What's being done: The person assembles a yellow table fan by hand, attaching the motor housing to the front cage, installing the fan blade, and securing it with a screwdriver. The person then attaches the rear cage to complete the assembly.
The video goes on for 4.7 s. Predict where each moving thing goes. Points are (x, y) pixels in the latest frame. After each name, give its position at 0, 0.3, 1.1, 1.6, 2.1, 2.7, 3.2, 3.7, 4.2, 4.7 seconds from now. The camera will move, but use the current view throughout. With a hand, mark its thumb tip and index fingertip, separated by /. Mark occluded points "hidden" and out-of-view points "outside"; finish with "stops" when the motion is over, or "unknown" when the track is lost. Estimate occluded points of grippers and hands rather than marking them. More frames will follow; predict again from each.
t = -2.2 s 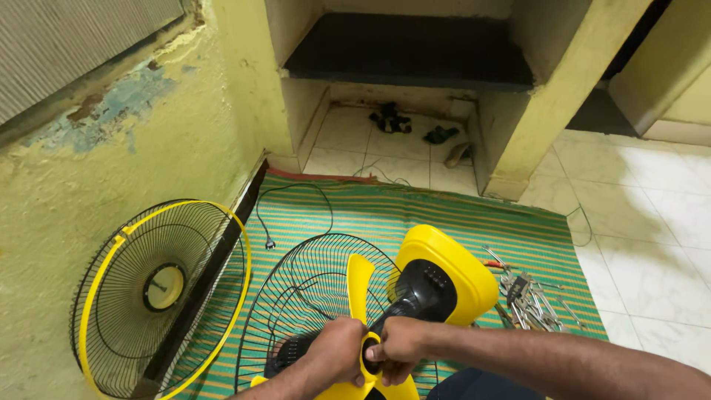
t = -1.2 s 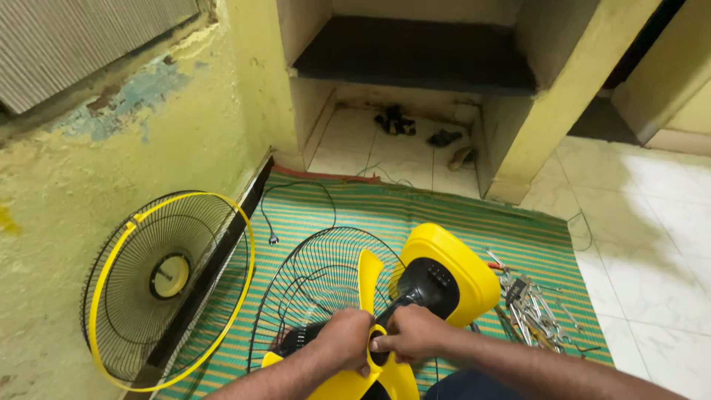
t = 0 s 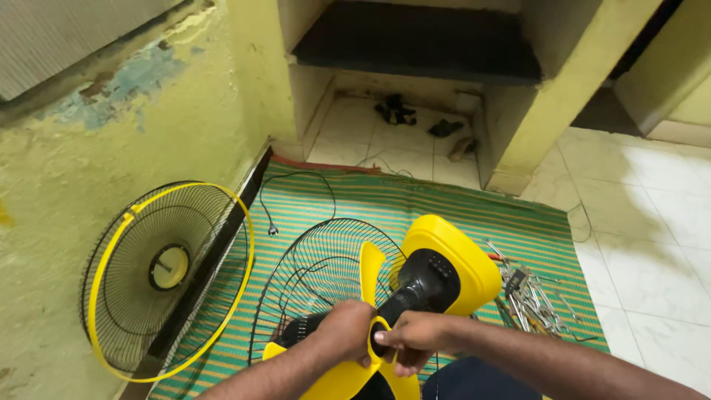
left hand: (364, 369)/(365, 333) (363, 369)/(363, 333) (361, 369)/(361, 335) (361, 369)/(364, 328) (365, 370)/(366, 335) (364, 371)/(366, 335) (366, 371)/(366, 338) (365, 369)/(368, 337) (370, 365)/(378, 303) (289, 393)/(228, 343)
right hand: (379, 338)/(394, 360) (376, 343)/(397, 362) (398, 355)/(397, 352) (392, 349)/(379, 325) (374, 345)/(389, 364) (394, 349)/(392, 332) (376, 341)/(388, 361) (394, 355)/(391, 351) (404, 333)/(399, 304) (458, 259)/(480, 234)

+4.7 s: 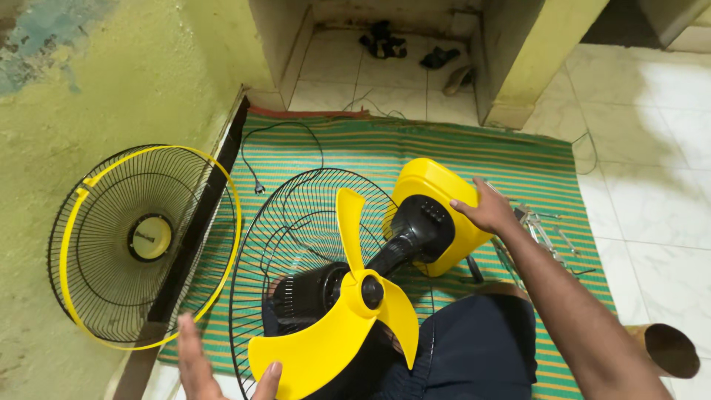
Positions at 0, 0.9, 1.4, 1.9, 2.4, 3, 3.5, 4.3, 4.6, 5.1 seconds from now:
yellow and black table fan: (375, 264) (372, 202) (388, 198) (403, 196) (417, 210) (418, 212) (404, 210) (402, 213) (403, 210) (379, 220)
left hand: (272, 360)/(198, 320) (267, 207)/(265, 155) (415, 151)/(399, 106) (458, 138)/(438, 102) (499, 172)/(492, 156) (498, 180)/(497, 172) (491, 161)/(491, 155) (402, 179)/(418, 153) (424, 207)/(436, 176) (96, 247)/(68, 232)
right hand: (452, 202)/(477, 173) (479, 209)/(479, 211) (441, 260)/(428, 248) (427, 268)/(430, 270) (421, 263)/(416, 267) (418, 262)/(412, 259) (398, 271)/(379, 280) (394, 275)/(378, 282) (387, 284)/(382, 291) (425, 267)/(410, 267)

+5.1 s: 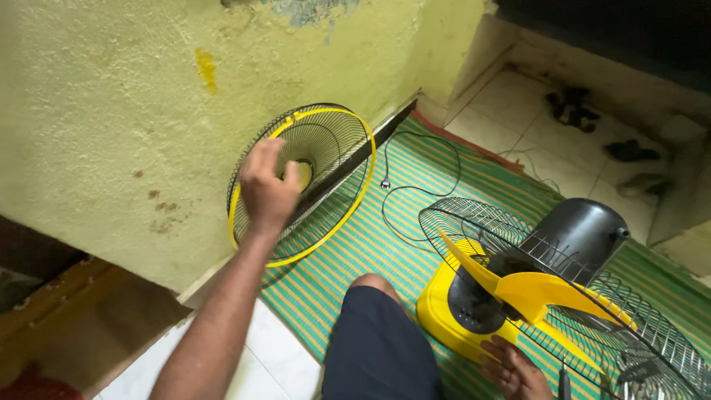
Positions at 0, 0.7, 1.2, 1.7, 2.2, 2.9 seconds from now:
yellow plastic guard ring: (302, 186) (312, 193) (280, 186) (215, 250) (323, 315) (553, 305)
left hand: (296, 162)/(290, 142) (282, 167)/(274, 158) (223, 175)/(216, 169) (196, 257)/(188, 247) (239, 229)/(229, 202) (433, 203)/(436, 186)
right hand: (514, 346)/(495, 335) (514, 339)/(499, 319) (525, 346)/(508, 326) (500, 346)/(528, 295) outside/(549, 390) outside

